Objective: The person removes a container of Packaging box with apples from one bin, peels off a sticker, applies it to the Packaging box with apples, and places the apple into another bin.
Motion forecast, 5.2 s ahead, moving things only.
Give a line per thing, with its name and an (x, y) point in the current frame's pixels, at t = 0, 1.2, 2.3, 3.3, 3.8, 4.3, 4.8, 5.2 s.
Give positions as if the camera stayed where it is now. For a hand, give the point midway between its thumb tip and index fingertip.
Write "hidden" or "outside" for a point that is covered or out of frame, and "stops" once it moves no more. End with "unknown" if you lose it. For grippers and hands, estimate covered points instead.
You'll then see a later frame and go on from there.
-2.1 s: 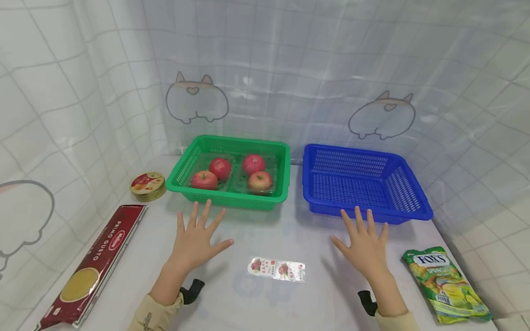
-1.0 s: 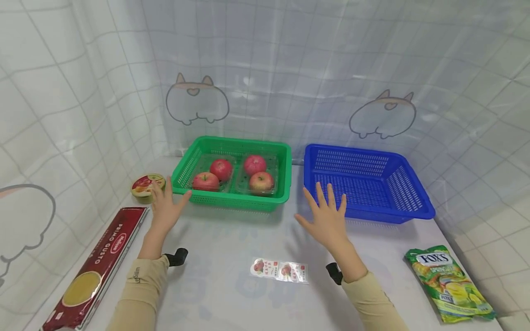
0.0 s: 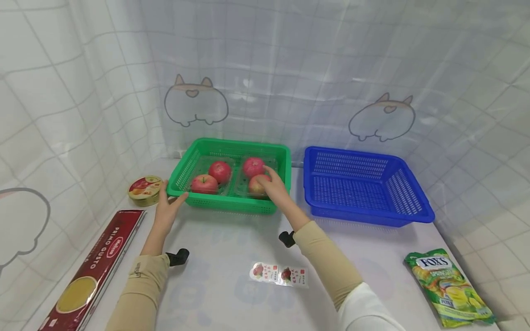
clear plastic box of two apples: (255, 176) (254, 176) (256, 166) (268, 171) (274, 173) (278, 179) (282, 190) (287, 197)
left hand: (164, 186) (168, 185) (166, 186) (240, 182) (243, 182) (237, 177) (238, 180) (242, 180)
right hand: (252, 170) (257, 172) (267, 164) (278, 174) (291, 172) (314, 164) (310, 175) (315, 188)

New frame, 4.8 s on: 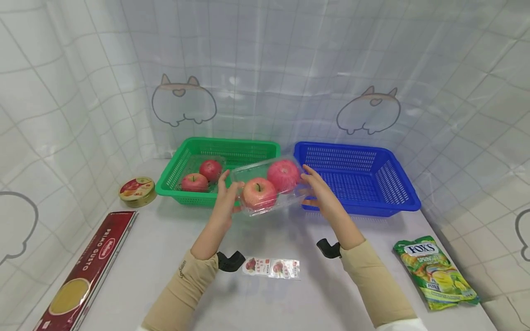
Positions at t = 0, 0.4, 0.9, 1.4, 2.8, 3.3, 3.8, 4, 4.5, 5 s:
clear plastic box of two apples: (269, 185) (274, 191) (280, 206) (283, 216) (279, 229) stops
white and red fruit sticker: (285, 268) (285, 268) (285, 268) (285, 268) (285, 268) (285, 268) (285, 268) (285, 268) (279, 272) (280, 279)
left hand: (226, 177) (230, 177) (241, 189) (245, 206) (245, 220) (238, 221) (235, 264) (242, 269) (245, 276) (246, 279)
right hand: (297, 170) (303, 182) (306, 198) (309, 210) (300, 225) (302, 223) (287, 254) (276, 273) (274, 274) (274, 280)

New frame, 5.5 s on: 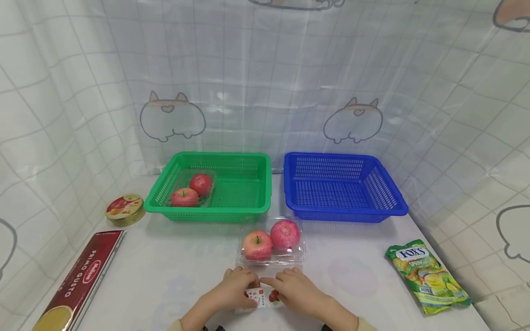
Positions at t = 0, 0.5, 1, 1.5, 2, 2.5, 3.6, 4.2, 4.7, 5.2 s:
white and red fruit sticker: (274, 296) (271, 297) (269, 298) (270, 297) (271, 291) (273, 271) (272, 271) (281, 284) (279, 274) (280, 250)
clear sticker backing sheet: (263, 298) (262, 299) (261, 299) (262, 299) (262, 291) (263, 272) (261, 270) (259, 286) (258, 293) (260, 296)
left hand: (250, 304) (253, 301) (255, 299) (254, 298) (253, 290) (256, 268) (257, 264) (248, 289) (250, 292) (251, 273)
right hand: (262, 291) (256, 297) (257, 301) (256, 297) (258, 289) (258, 265) (258, 273) (269, 275) (274, 264) (281, 239)

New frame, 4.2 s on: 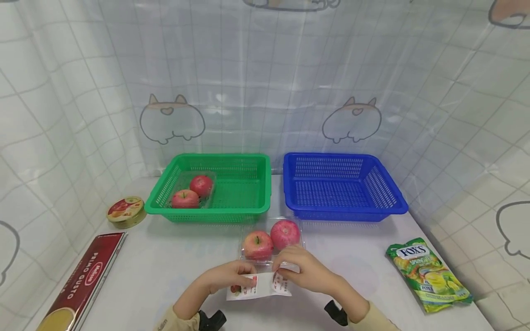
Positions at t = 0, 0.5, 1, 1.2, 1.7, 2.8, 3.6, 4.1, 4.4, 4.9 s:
white and red fruit sticker: (280, 283) (278, 273) (279, 250) (278, 240) (274, 230) (272, 235) stops
left hand: (248, 289) (250, 292) (250, 273) (257, 238) (259, 222) (260, 246) (263, 247) (260, 236) (259, 234) (237, 228)
right hand: (268, 275) (273, 264) (280, 238) (279, 226) (275, 218) (267, 240) (266, 243) (267, 237) (268, 234) (292, 226)

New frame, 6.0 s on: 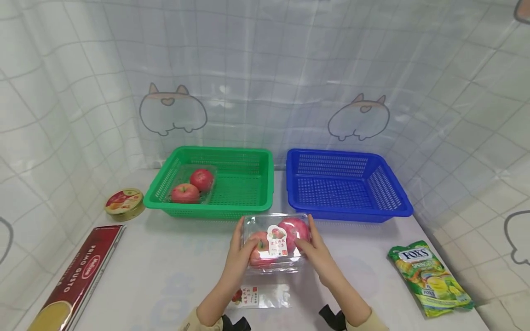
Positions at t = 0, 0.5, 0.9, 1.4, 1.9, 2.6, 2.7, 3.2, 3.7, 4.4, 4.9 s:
clear plastic box of two apples: (276, 242) (283, 227) (294, 223) (303, 221) (310, 196) (324, 178) (325, 176) (349, 171) (357, 177) (359, 186) (357, 187)
white and red fruit sticker: (277, 241) (287, 222) (301, 217) (312, 213) (316, 190) (331, 171) (332, 168) (355, 164) (362, 170) (364, 179) (362, 181)
left hand: (242, 227) (240, 212) (254, 213) (271, 215) (279, 198) (298, 180) (298, 177) (292, 188) (286, 195) stops
right hand: (296, 228) (309, 206) (321, 189) (321, 182) (343, 190) (341, 190) (344, 186) (369, 178) (373, 182) (374, 190) (372, 191)

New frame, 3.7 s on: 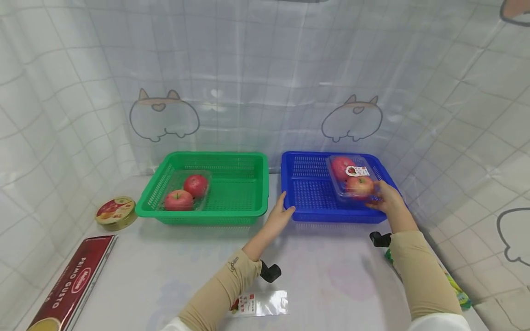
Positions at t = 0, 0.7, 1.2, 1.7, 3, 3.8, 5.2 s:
white and red fruit sticker: (357, 171) (359, 180) stops
left hand: (282, 198) (281, 199) (281, 199) (281, 199) (273, 207) (242, 214) (135, 204)
right hand: (368, 183) (370, 191) (368, 191) (370, 184) (312, 192) (262, 196) (185, 191)

